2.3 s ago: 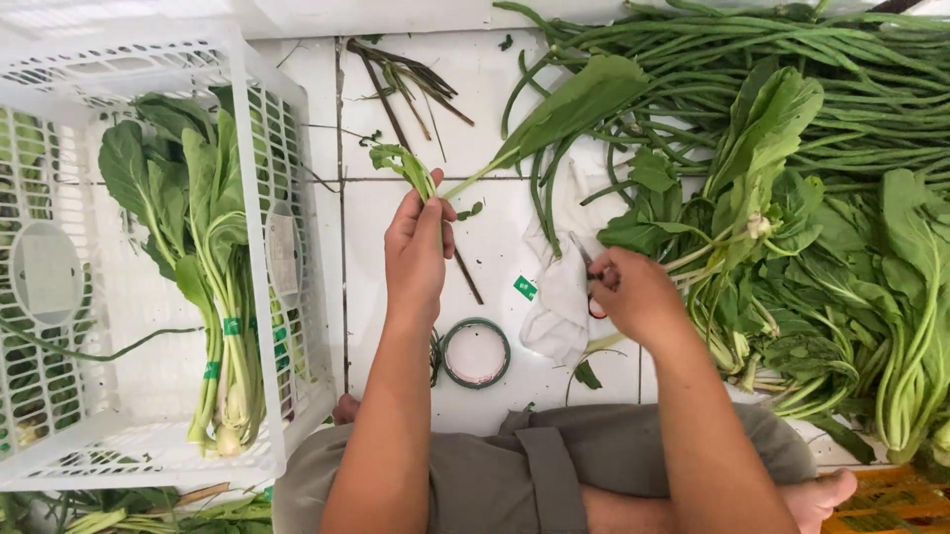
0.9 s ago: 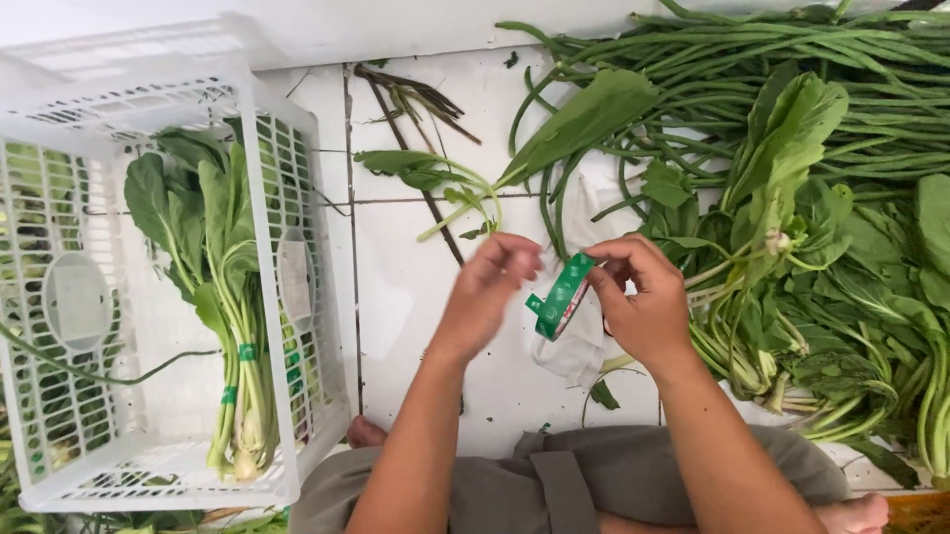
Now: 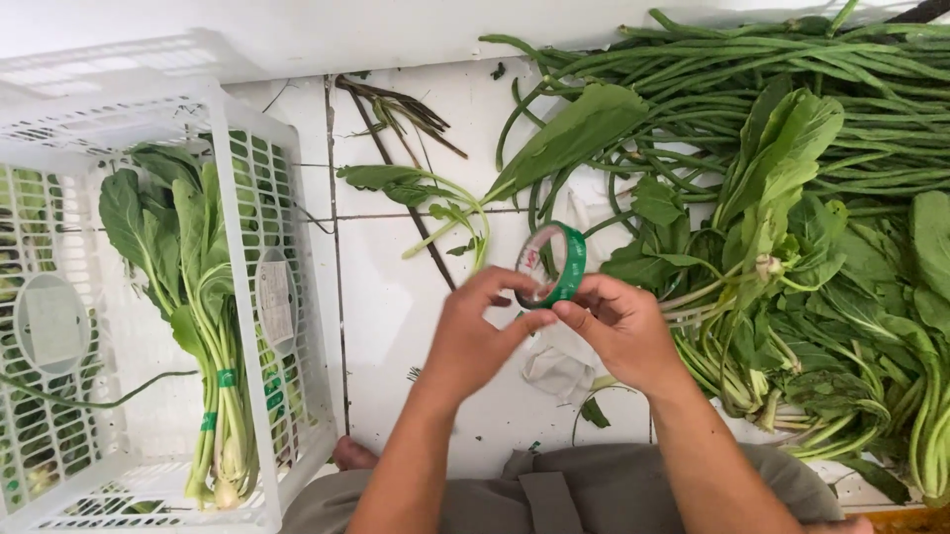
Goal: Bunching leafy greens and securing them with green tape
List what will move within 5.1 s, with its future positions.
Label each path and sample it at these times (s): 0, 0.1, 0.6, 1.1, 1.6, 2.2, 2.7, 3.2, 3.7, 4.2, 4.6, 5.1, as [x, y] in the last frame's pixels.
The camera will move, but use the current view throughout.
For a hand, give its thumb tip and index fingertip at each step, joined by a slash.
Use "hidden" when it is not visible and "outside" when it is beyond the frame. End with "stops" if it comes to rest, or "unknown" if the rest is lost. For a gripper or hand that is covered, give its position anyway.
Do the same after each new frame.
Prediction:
roll of green tape: [551, 266] [553, 274] [542, 297] [541, 319] [548, 324] [545, 325] [546, 319] [548, 318] [552, 313] [577, 290] [567, 297] [565, 301]
left hand: [556, 318]/[535, 292] [541, 309]/[518, 275] [542, 330]/[544, 289] [533, 336]/[544, 323] [533, 347]/[532, 345] [535, 348]/[527, 348] [530, 335]/[540, 329] [528, 341]/[526, 341] [538, 345]/[539, 332] [540, 308]/[538, 306] [525, 304]/[523, 308] [522, 304]/[525, 305]
right hand: [556, 309]/[553, 299] [549, 317]/[549, 309] [545, 341]/[547, 336] [546, 355]/[546, 355] [541, 360]/[549, 361] [543, 362]/[550, 366] [546, 356]/[549, 358] [542, 355]/[541, 358] [547, 350]/[546, 352] [545, 322]/[541, 321] [541, 328]/[534, 319] [532, 333]/[532, 332]

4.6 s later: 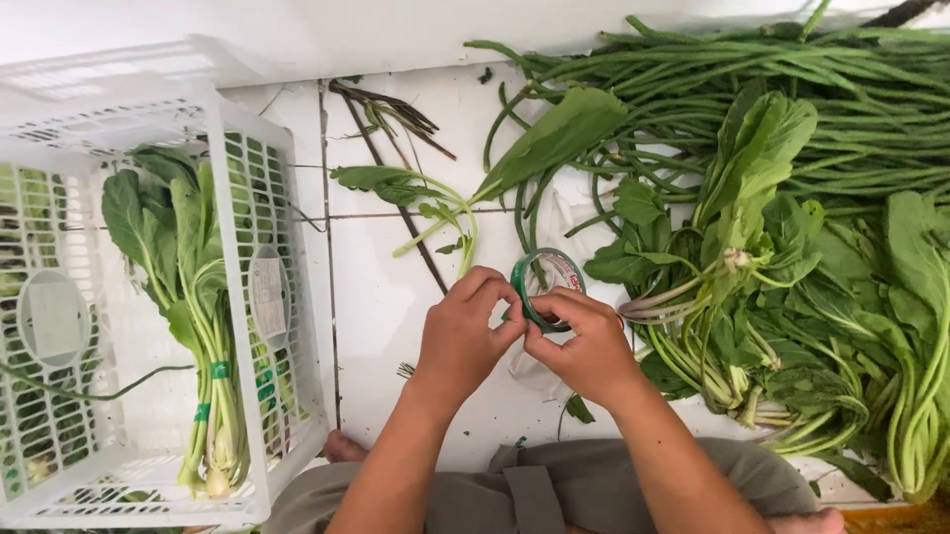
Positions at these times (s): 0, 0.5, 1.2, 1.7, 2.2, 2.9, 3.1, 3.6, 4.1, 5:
roll of green tape: [548, 289] [544, 294] [555, 295] [557, 291] [551, 295] [556, 307] [563, 317] [544, 299] [531, 323] [534, 328]
black and orange scissors: [609, 318] [609, 318] [609, 318] [609, 318] [609, 318] [609, 318] [609, 318] [609, 318] [600, 313] [588, 306]
left hand: [512, 299]/[510, 303] [510, 299]/[512, 300] [517, 308]/[517, 301] [519, 308]/[520, 308] [513, 311]/[511, 316] [505, 337]/[499, 340] [498, 345]/[496, 347] [485, 325]/[485, 327] [491, 334]/[483, 344] [484, 340]/[484, 344]
right hand: [528, 322]/[521, 314] [519, 328]/[519, 326] [530, 329]/[534, 325] [531, 328]/[529, 320] [528, 331]/[526, 324] [581, 346]/[577, 340] [594, 333]/[593, 338] [580, 327]/[570, 292] [548, 343]/[544, 329] [593, 333]/[602, 304]

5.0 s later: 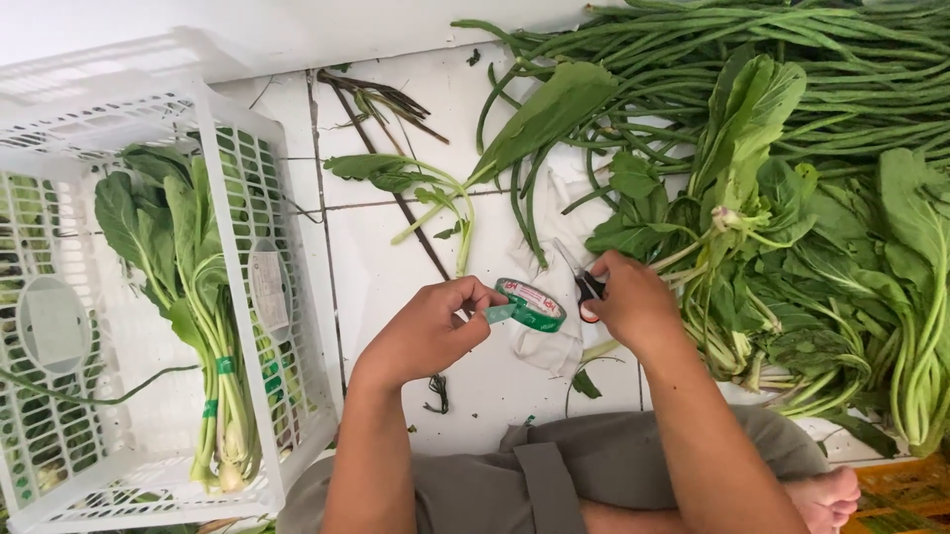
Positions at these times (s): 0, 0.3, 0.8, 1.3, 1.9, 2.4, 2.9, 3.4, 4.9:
roll of green tape: [530, 304] [516, 319] [502, 311] [502, 325] [504, 340] [511, 343] [507, 348] [496, 340] [496, 340]
black and orange scissors: [583, 283] [587, 282] [584, 320] [565, 324] [559, 336] [568, 332] [563, 341] [581, 328] [579, 309]
short strip of green tape: hidden hidden hidden hidden hidden hidden hidden [490, 302] [561, 259]
left hand: [480, 319]/[481, 323] [482, 325]/[481, 334] [488, 338]/[480, 340] [493, 329]/[488, 341] [491, 327]/[484, 338] [488, 323]/[487, 331] [487, 324]/[487, 334] [475, 297]/[488, 312] [489, 294]/[502, 254]
right hand: [590, 309]/[597, 280] [594, 312]/[609, 290] [613, 355]/[596, 314] [596, 338]/[566, 314] [586, 344]/[562, 331] [596, 338]/[579, 333] [592, 354]/[568, 335] [605, 345]/[584, 324] [580, 255]/[576, 257]

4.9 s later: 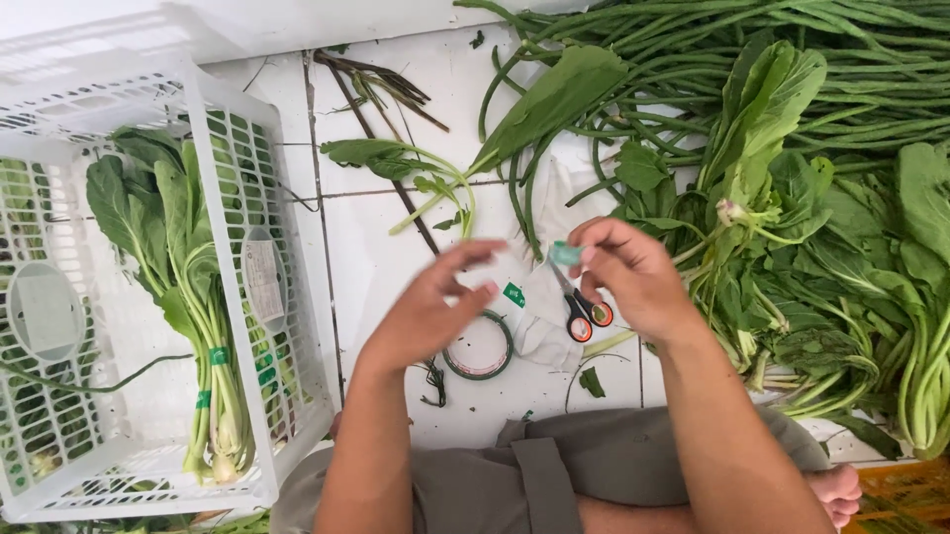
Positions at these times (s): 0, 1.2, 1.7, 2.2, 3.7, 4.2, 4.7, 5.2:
leafy green stalk with one large leaf: [472, 171] [467, 154] [411, 203] [463, 241] [446, 249] [456, 251] [461, 255] [453, 244]
short strip of green tape: [564, 255] [602, 225] [566, 230] [570, 219] [581, 235] [549, 256] [533, 250] [536, 254]
left hand: [490, 291]/[504, 249] [467, 247]/[458, 242] [521, 255]/[522, 252] [521, 260]/[519, 254] [535, 271]/[518, 267] [543, 280]/[527, 267] [528, 270]/[509, 258] [530, 268]/[510, 251]
right hand: [584, 251]/[580, 253] [621, 225]/[619, 228] [578, 241]/[577, 239] [581, 233]/[581, 229] [583, 246]/[583, 244] [561, 265]/[555, 276] [544, 268]/[535, 261] [558, 267]/[560, 240]

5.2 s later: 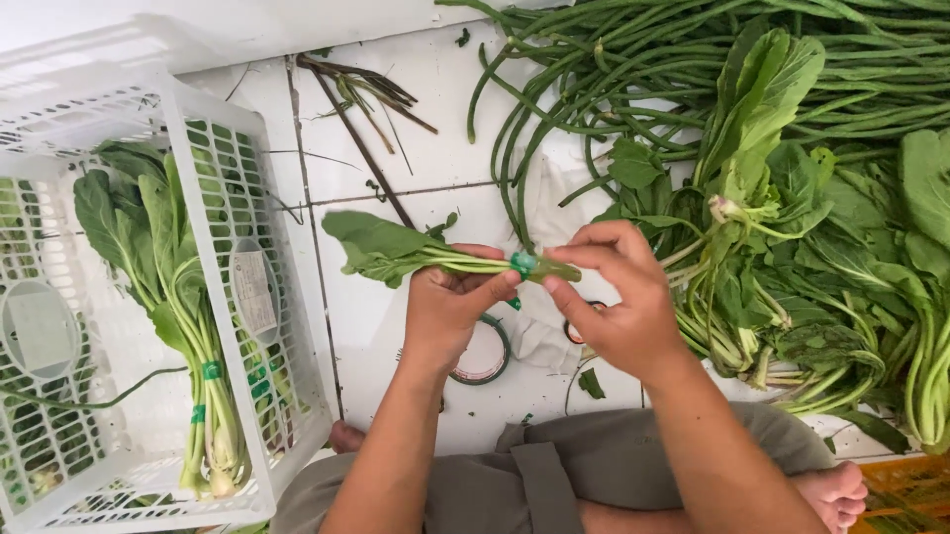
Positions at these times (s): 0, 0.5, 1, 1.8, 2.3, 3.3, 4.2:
leafy green stalk with one large leaf: [438, 257] [448, 259] [442, 258] [455, 258] [442, 255] [433, 270] [421, 271]
short strip of green tape: [524, 264] [540, 284] [540, 289] [548, 288] [539, 287] [529, 275] [511, 272]
left hand: [519, 278]/[499, 259] [530, 301]/[519, 274] [528, 295]/[515, 276] [536, 309]/[526, 284] [528, 294]/[517, 273] [517, 272]/[499, 271] [503, 266]/[495, 270]
right hand: [546, 278]/[547, 251] [552, 269]/[552, 271] [554, 284]/[566, 225] [564, 255]/[542, 267] [542, 273]/[540, 259] [536, 264]/[531, 260] [522, 274]/[510, 282]

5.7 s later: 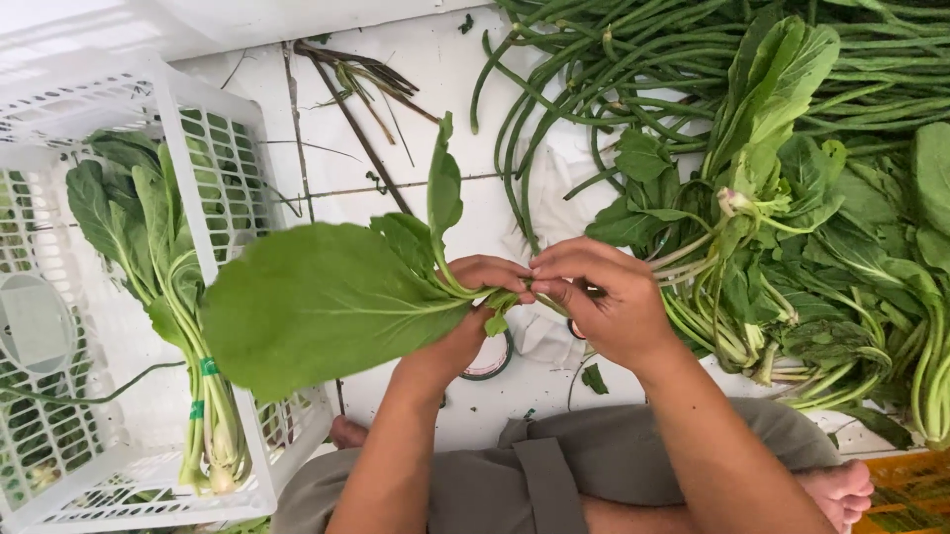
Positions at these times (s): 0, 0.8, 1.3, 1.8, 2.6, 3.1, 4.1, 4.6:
leafy green stalk with one large leaf: [408, 301] [389, 309] [436, 244] [452, 222] [179, 332] [182, 310] stops
short strip of green tape: hidden [528, 304] [517, 299] hidden hidden [216, 397] stops
leafy green plant with pale root: [760, 199] [760, 199] [760, 199] [760, 199] [760, 199] [760, 199] [763, 202] [842, 207]
left hand: [519, 296]/[531, 296] [521, 312]/[524, 312] [508, 295]/[478, 225] [506, 275]/[489, 219] [196, 384]/[192, 369] [420, 308]/[412, 287] [532, 284]/[520, 261] [533, 295]/[525, 271]
right hand: [535, 275]/[532, 275] [538, 294]/[533, 300] [529, 285]/[542, 310] [504, 281]/[509, 286] [559, 250]/[552, 244] [565, 271]/[560, 256] [721, 217]/[728, 192] [865, 196]/[909, 189]

